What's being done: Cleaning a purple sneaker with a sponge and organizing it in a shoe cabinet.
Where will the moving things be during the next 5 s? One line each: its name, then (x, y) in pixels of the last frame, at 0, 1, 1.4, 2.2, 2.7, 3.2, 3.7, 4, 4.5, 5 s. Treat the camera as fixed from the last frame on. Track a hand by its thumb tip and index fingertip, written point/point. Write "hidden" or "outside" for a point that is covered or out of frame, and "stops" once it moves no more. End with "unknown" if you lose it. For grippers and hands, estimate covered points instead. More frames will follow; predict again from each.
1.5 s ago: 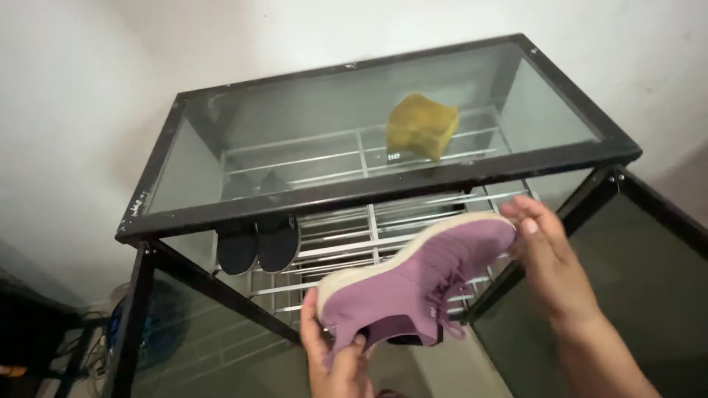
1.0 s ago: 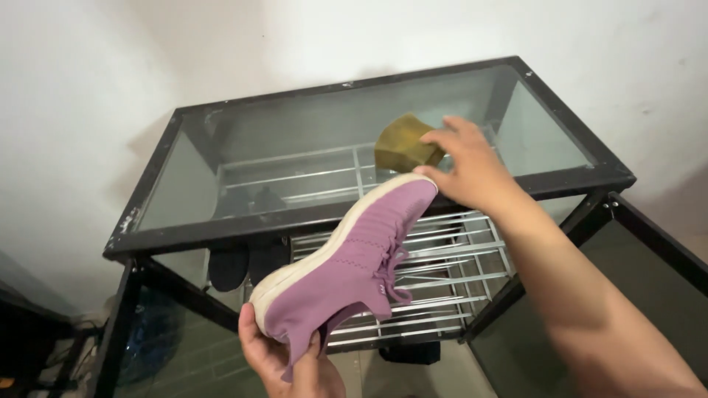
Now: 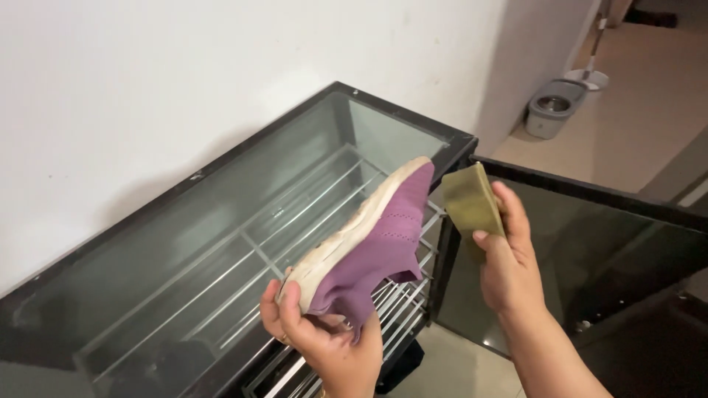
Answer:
purple sneaker: (365, 249) (370, 242) (368, 235) (369, 242) (372, 237) (373, 230) (371, 219) (375, 220) stops
olive-green sponge: (473, 202) (436, 199) (430, 174) (430, 191) (466, 164) (451, 192) (436, 217) (459, 178) (430, 222) (447, 173)
left hand: (360, 294)/(292, 286) (378, 286)/(323, 271) (372, 293)/(318, 271) (377, 306)/(316, 280) (369, 303)/(312, 275) (371, 299)/(312, 268) (370, 293)/(305, 262) (368, 287)/(313, 258) (376, 288)/(314, 259) (371, 289)/(314, 259)
right hand: (483, 238)/(495, 187) (464, 222)/(437, 199) (452, 202)/(436, 177) (461, 212)/(440, 192) (470, 189)/(481, 157) (471, 219)/(471, 185) (476, 248)/(447, 213) (488, 213)/(480, 174) (462, 250)/(441, 223) (464, 205)/(459, 175)

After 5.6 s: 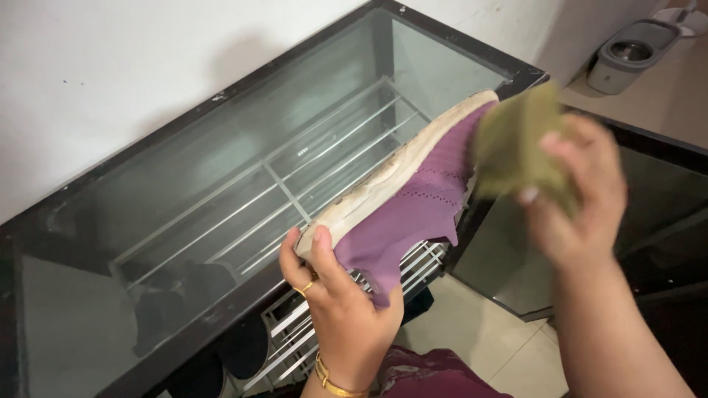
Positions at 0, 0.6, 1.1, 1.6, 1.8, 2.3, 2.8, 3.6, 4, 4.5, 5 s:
purple sneaker: (398, 199) (396, 198) (405, 186) (418, 141) (419, 135) (419, 134) (418, 133) (419, 134) (418, 132) (417, 129) (415, 125)
olive-green sponge: (522, 144) (476, 167) (519, 103) (534, 74) (480, 102) (501, 89) (509, 93) (521, 78) (525, 83) (506, 100) (455, 153)
left hand: (374, 271)/(318, 230) (374, 273)/(314, 230) (385, 259)/(325, 214) (397, 200)/(352, 134) (399, 193)/(358, 128) (402, 195)/(360, 138) (401, 203)/(356, 141) (402, 196)/(356, 136) (396, 190)/(360, 132) (399, 185)/(357, 131) (397, 199)/(361, 133)
right hand: (526, 186)/(547, 142) (491, 202)/(485, 164) (517, 137)/(534, 95) (532, 115)/(549, 64) (476, 143)/(478, 93) (503, 118)/(510, 76) (508, 130)/(526, 83) (516, 106)/(535, 66) (521, 109)/(543, 69) (512, 131)/(527, 88) (462, 189)/(460, 148)

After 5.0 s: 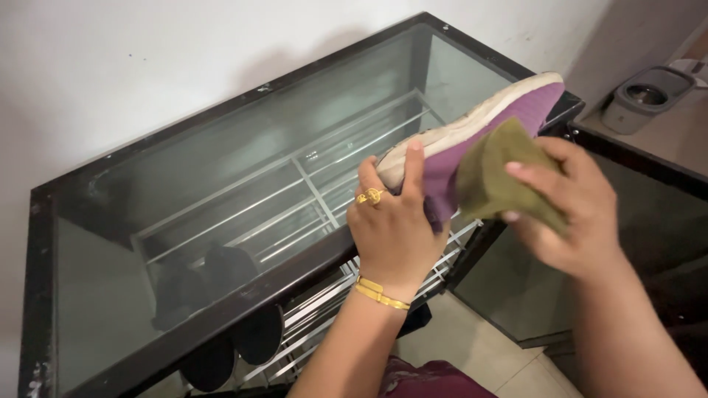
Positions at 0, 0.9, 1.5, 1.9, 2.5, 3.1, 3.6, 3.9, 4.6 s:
olive-green sponge: (507, 175) (565, 131) (570, 130) (519, 165) (532, 135) (500, 152) (534, 169) (529, 179) (596, 120)
right hand: (508, 211)/(514, 171) (567, 161)/(583, 131) (568, 164)/(594, 128) (518, 191)/(534, 157) (516, 161)/(519, 138) (484, 186)/(490, 157) (516, 202)/(528, 178) (520, 199)/(540, 186) (568, 149)/(599, 122)

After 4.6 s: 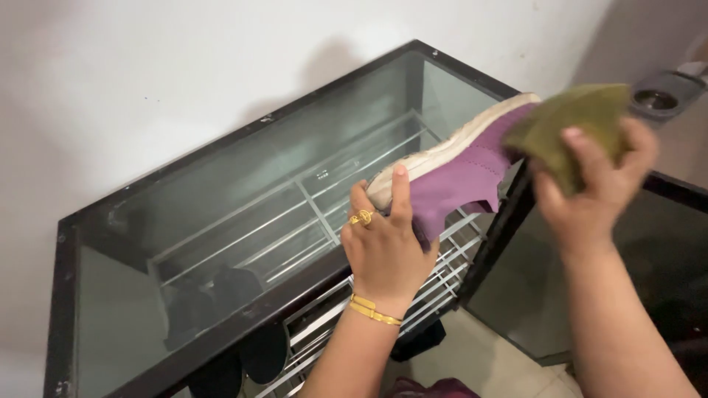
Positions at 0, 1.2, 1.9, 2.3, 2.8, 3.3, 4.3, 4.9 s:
purple sneaker: (456, 166) (450, 174) (454, 162) (427, 150) (424, 179) (418, 174) (424, 175) (439, 174)
olive-green sponge: (570, 130) (547, 122) (576, 120) (559, 119) (557, 125) (508, 134) (494, 113) (586, 116)
left hand: (430, 227)/(398, 172) (427, 226)/(397, 174) (428, 226)/(394, 169) (370, 180)/(359, 185) (354, 169)/(334, 180) (436, 155)/(420, 180) (420, 170)/(415, 199) (420, 170)/(412, 205)
right hand: (548, 159)/(571, 133) (534, 151)/(542, 127) (546, 144)/(576, 121) (530, 144)/(564, 116) (528, 149)/(560, 117) (489, 167)/(496, 133) (471, 151)/(484, 106) (566, 147)/(572, 111)

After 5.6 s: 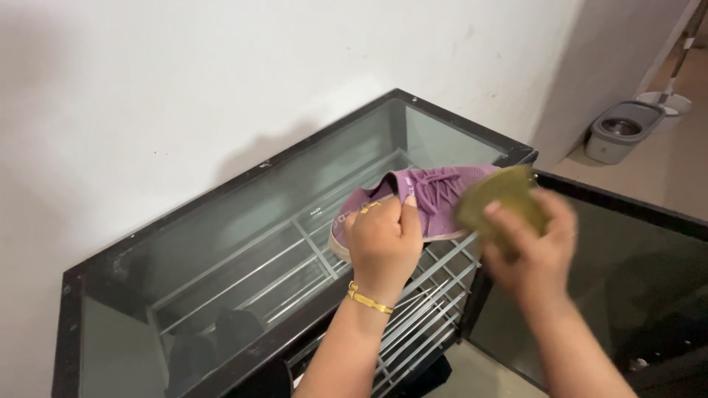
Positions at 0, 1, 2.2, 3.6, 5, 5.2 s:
olive-green sponge: (501, 205) (542, 191) (473, 195) (381, 214) (507, 190) (480, 206)
left hand: (412, 202)/(404, 232) (383, 274)/(361, 192) (397, 277)/(352, 223) (392, 273)/(357, 226) (389, 272)/(355, 232) (390, 271)/(352, 229)
right hand: (491, 238)/(496, 211) (518, 208)/(540, 186) (458, 219)/(463, 195) (369, 250)/(360, 231) (490, 208)/(502, 186) (468, 233)/(482, 217)

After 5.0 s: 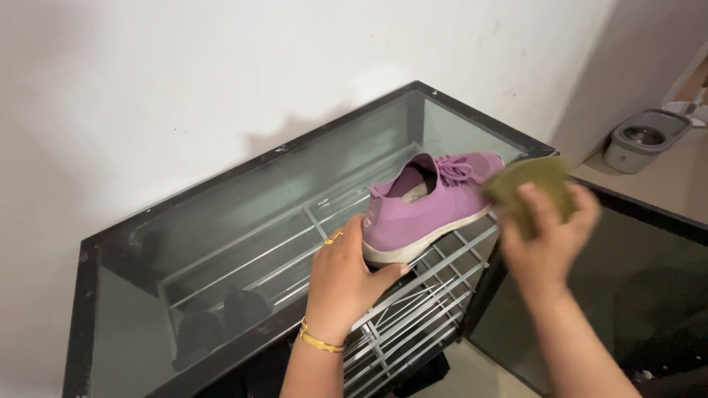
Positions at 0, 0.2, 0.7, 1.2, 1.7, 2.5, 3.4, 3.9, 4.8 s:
olive-green sponge: (530, 193) (501, 208) (510, 193) (542, 152) (510, 145) (494, 136) (501, 212) (530, 200) (517, 199)
right hand: (510, 211)/(526, 189) (486, 235)/(503, 220) (497, 218)/(507, 196) (518, 179)/(531, 149) (494, 179)/(500, 144) (486, 169)/(480, 138) (491, 236)/(498, 226) (508, 217)/(524, 202) (496, 210)/(511, 200)

